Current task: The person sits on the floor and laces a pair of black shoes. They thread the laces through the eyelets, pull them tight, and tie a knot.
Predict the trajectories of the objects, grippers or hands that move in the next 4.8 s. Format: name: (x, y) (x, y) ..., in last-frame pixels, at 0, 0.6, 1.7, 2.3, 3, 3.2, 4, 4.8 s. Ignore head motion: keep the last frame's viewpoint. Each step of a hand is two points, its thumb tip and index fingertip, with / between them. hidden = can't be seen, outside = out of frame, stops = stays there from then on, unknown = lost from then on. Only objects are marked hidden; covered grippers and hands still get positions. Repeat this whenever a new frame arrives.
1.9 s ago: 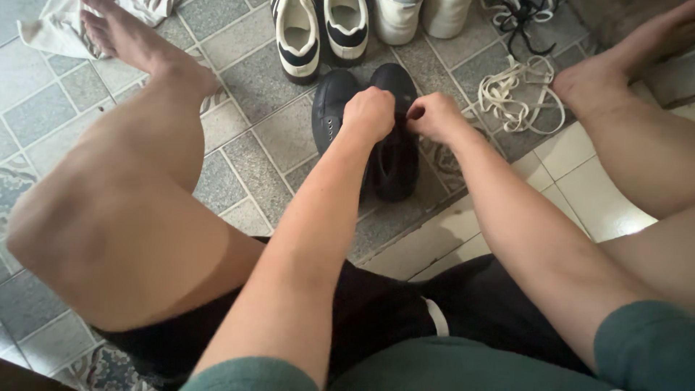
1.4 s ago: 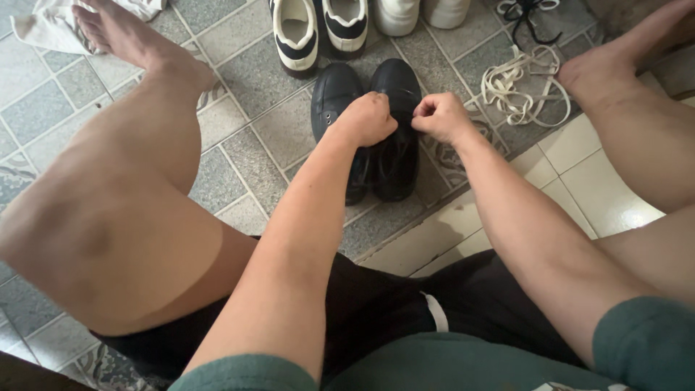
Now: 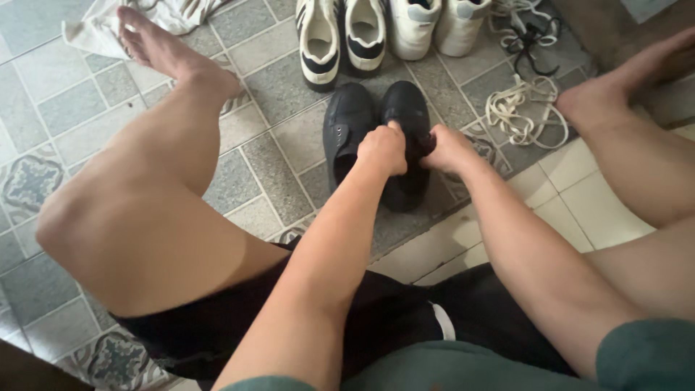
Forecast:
black shoelace: (416, 137) (407, 128) (424, 131) (424, 119) (417, 86) (422, 89) (435, 99) (445, 99)
left hand: (399, 163)/(392, 136) (389, 144)/(386, 129) (394, 140)/(395, 112) (415, 124)/(416, 130) (407, 71)/(409, 66) (411, 63)/(423, 56) (400, 51)/(398, 58) (439, 36)/(442, 42)
right hand: (422, 166)/(431, 143) (412, 149)/(416, 130) (431, 130)/(428, 125) (430, 119)/(432, 116) (412, 130)/(416, 115) (412, 112)/(410, 109) (481, 28)/(473, 45) (505, 76)/(496, 75)

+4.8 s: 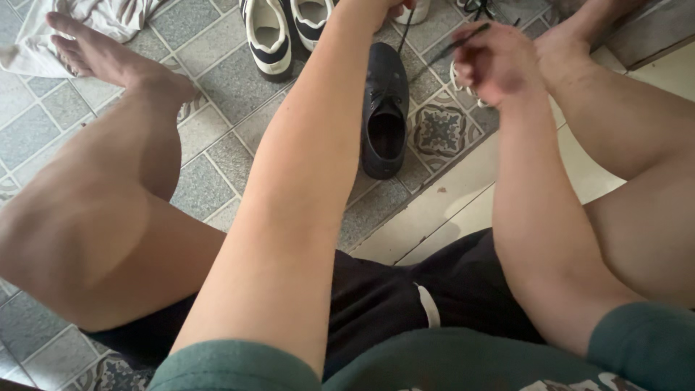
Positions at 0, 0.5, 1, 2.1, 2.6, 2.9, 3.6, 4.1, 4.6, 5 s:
black shoelace: (417, 68) (447, 100) (387, 85) (374, 99) (376, 111) (391, 114) (391, 106) (391, 128) (390, 113) (389, 110)
left hand: (406, 1)/(409, 8) (454, 93)/(457, 94) (374, 64)/(368, 69) (373, 101)/(361, 100) (368, 86)/(366, 99) (356, 94)/(357, 103) (363, 97)/(362, 100) (381, 130)/(374, 100) (367, 124)/(368, 99) (372, 128)/(363, 121)
right hand: (474, 36)/(464, 37) (429, 27)/(416, 27) (383, 49)/(378, 50) (378, 107)/(380, 100) (377, 117)/(381, 114) (436, 84)/(438, 87) (408, 99)/(409, 99) (384, 218)/(380, 218) (406, 122)/(412, 111) (402, 121)/(406, 103)

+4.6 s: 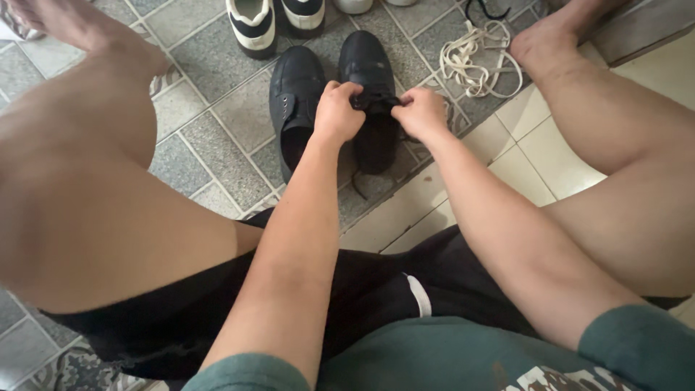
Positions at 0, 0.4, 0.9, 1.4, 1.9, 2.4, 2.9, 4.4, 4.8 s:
left hand: (355, 112)/(357, 87) (361, 116)/(352, 109) (355, 141)/(356, 135) (349, 92)/(347, 88) (362, 101)/(353, 96) (354, 92)/(350, 92) (360, 100)/(357, 99) (359, 112)/(347, 94) (355, 113)/(347, 98)
right hand: (393, 111)/(400, 101) (391, 110)/(394, 93) (390, 104)/(395, 91) (380, 104)/(385, 90) (379, 104)/(385, 90) (381, 103)/(386, 98) (379, 105)/(383, 96) (386, 107)/(390, 93) (383, 106)/(389, 96)

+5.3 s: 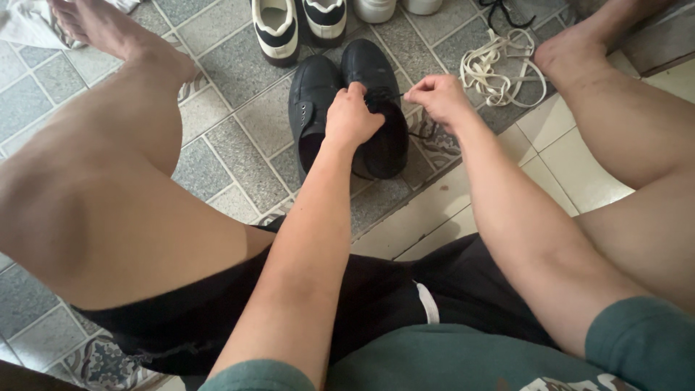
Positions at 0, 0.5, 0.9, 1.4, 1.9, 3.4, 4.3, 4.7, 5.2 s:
black shoelace: (395, 100) (406, 94) (420, 98) (408, 88) (409, 92) (401, 96) stops
left hand: (378, 116)/(363, 92) (373, 107)/(361, 101) (364, 123)/(360, 119) (391, 114)/(388, 114) stops
right hand: (407, 97)/(409, 96) (430, 101)/(432, 94) (482, 105)/(489, 108) (457, 62)/(448, 73) (410, 88)/(406, 94) (407, 100)/(406, 97) (406, 103)/(405, 98) (411, 106)/(411, 101) (403, 102)/(404, 96)

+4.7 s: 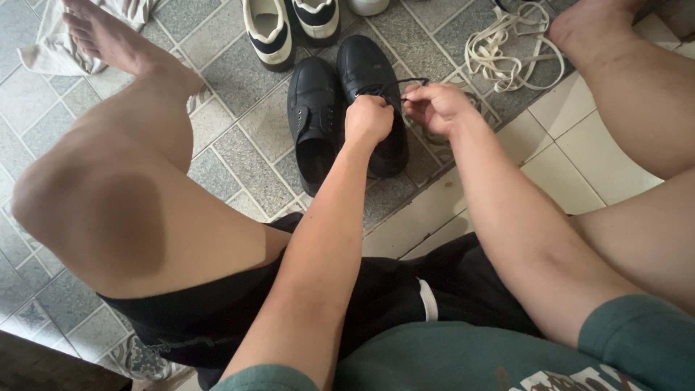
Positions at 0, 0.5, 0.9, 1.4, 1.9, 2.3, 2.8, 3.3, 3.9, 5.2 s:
black shoelace: (402, 84) (398, 84) (390, 94) (390, 92) (388, 96) (413, 88) (419, 71) (407, 76) (400, 83) (369, 98)
left hand: (390, 108)/(388, 106) (388, 108)/(387, 105) (388, 106)/(388, 105) (392, 111)/(391, 109) (372, 110)/(365, 112) (369, 127)/(362, 136) (378, 109)/(382, 106) (377, 105)/(375, 104) (381, 106)/(383, 104) (362, 115)/(363, 126)
right hand: (413, 95)/(413, 89) (403, 92)/(404, 86) (398, 98)/(397, 95) (405, 97)/(401, 85) (404, 96)/(407, 86) (455, 101)/(462, 101) (450, 56)/(450, 75) (403, 87)/(407, 79) (394, 95)/(400, 86) (369, 112)/(374, 131)

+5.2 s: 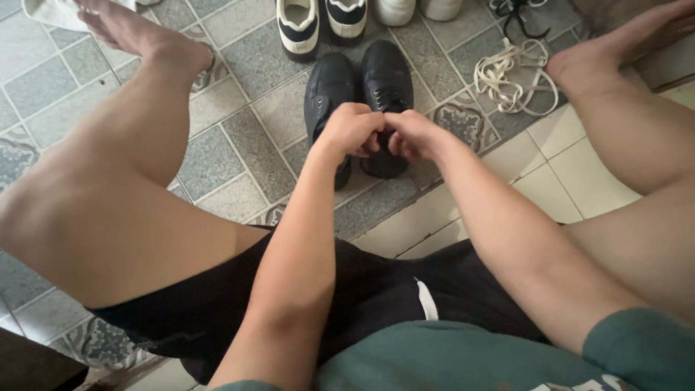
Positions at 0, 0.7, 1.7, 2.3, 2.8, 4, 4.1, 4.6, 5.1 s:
black shoelace: (384, 108) (383, 112) (393, 97) (394, 92) (402, 91) (405, 87) (407, 85) (412, 96) (410, 92)
left hand: (379, 122)/(377, 133) (376, 144)/(368, 141) (384, 121)/(379, 106) (382, 102)/(381, 82) (398, 101)/(394, 90) (394, 99)/(396, 89) (391, 102)/(399, 100) (404, 109)/(406, 97) (403, 85)/(397, 90)
right hand: (381, 121)/(383, 140) (371, 126)/(379, 134) (407, 72)/(421, 62) (411, 106)/(420, 86) (408, 87)/(411, 90) (410, 81)/(414, 76) (412, 78)/(417, 75) (416, 89)/(424, 97) (413, 88)/(414, 92)

